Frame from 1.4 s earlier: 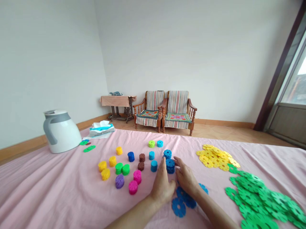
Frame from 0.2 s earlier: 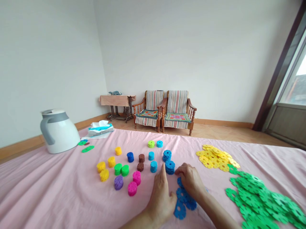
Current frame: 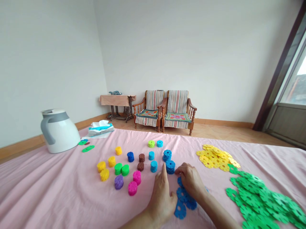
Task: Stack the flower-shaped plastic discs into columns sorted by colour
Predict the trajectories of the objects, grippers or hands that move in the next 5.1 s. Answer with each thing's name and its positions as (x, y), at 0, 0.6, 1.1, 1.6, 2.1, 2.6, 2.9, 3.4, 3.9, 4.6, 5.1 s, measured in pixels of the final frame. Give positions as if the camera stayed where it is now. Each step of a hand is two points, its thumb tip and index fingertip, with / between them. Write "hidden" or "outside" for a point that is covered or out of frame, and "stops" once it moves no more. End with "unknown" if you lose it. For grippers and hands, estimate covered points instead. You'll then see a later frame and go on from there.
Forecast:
blue flower-shaped disc: hidden hidden hidden (181, 193) (181, 192) (171, 165) (171, 162) (171, 163) hidden hidden hidden
blue flower-shaped disc: hidden hidden hidden (183, 180) (183, 180) (183, 180) (183, 180) (183, 180) (183, 180) (183, 176) (181, 172)
left hand: (170, 196)/(164, 166) (170, 190)/(165, 160) (170, 190)/(166, 159) (176, 191)/(182, 184) (184, 205)/(184, 192) (173, 180)/(173, 171) (171, 166)/(172, 160) (169, 166)/(171, 161) (182, 181)/(186, 176) (180, 176)/(184, 171) (181, 177)/(185, 181)
right hand: (183, 173)/(174, 174) (183, 173)/(175, 161) (182, 174)/(170, 162) (198, 163)/(192, 160) (202, 165)/(197, 163) stops

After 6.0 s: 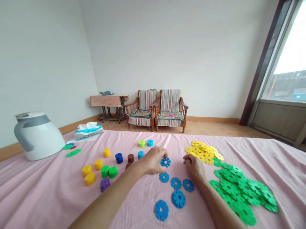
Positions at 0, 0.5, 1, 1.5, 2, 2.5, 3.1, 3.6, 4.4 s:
blue flower-shaped disc: (165, 162) (159, 160) stops
left hand: (164, 169)/(167, 161) (158, 165)/(160, 158) (158, 169)/(162, 158) (157, 167)/(163, 160) (160, 164)/(162, 154) (157, 190)/(153, 165) (157, 194)/(155, 166) (159, 193)/(160, 173) (160, 193)/(160, 172)
right hand: (189, 162)/(184, 160) (189, 162)/(184, 160) (189, 162)/(184, 160) (189, 162)/(184, 160) (188, 161)/(183, 160) (172, 167)/(165, 167) (170, 168)/(166, 171) (168, 171)/(163, 174) (169, 170)/(163, 159)

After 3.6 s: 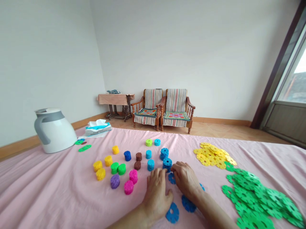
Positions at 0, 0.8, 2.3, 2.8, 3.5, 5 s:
left hand: (168, 193)/(168, 172) (169, 193)/(168, 172) (166, 184)/(161, 157) (165, 186)/(161, 158) (165, 190)/(163, 160) (163, 190)/(164, 161)
right hand: (177, 172)/(171, 174) (178, 170)/(171, 159) (177, 171)/(172, 173) (179, 169)/(173, 169) (180, 171)/(172, 163) (177, 166)/(170, 154)

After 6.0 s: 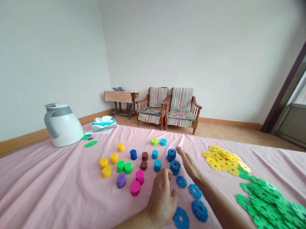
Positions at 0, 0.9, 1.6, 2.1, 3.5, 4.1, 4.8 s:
blue flower-shaped disc: (181, 182) (182, 182) (192, 169) (198, 169) stops
left hand: (169, 195)/(174, 178) (171, 191)/(177, 181) (171, 158)/(174, 157) unknown
right hand: (179, 149)/(173, 151) (186, 188)/(183, 180) (192, 174)/(192, 174) (190, 148)/(181, 148) (182, 151)/(174, 148) (190, 157)/(188, 157) (197, 174)/(194, 166)

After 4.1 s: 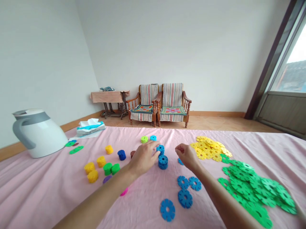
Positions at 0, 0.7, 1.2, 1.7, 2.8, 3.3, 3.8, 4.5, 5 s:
blue flower-shaped disc: (181, 161) (181, 161) (181, 162) (177, 164) (160, 163) (162, 156) (164, 158) stops
left hand: (159, 153)/(164, 146) (166, 196)/(173, 198) (167, 195)/(173, 197) (166, 196)/(172, 198) (165, 171)/(161, 159) (167, 162)/(164, 153) (167, 164)/(165, 156) (175, 169)/(176, 164) (189, 196)/(189, 184)
right hand: (177, 150)/(175, 151) (184, 167)/(182, 159) (182, 166)/(183, 161) (180, 163)/(179, 160) (191, 150)/(192, 155) (191, 153)/(192, 157) stops

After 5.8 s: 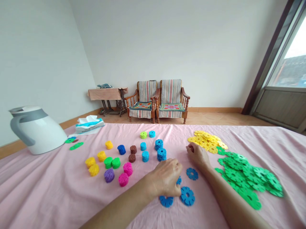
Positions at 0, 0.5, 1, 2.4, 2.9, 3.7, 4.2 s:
blue flower-shaped disc: (178, 181) (162, 149) (162, 151) (163, 151) (163, 151) hidden hidden
blue flower-shaped disc: (187, 195) (187, 195) (187, 195) (187, 195) (182, 185) (162, 149) (162, 150)
left hand: (178, 187)/(179, 180) (162, 153)/(166, 148) (161, 153)/(164, 149) (190, 208)/(195, 186) (184, 197)/(187, 183) (163, 154)/(165, 147) (163, 154)/(165, 146)

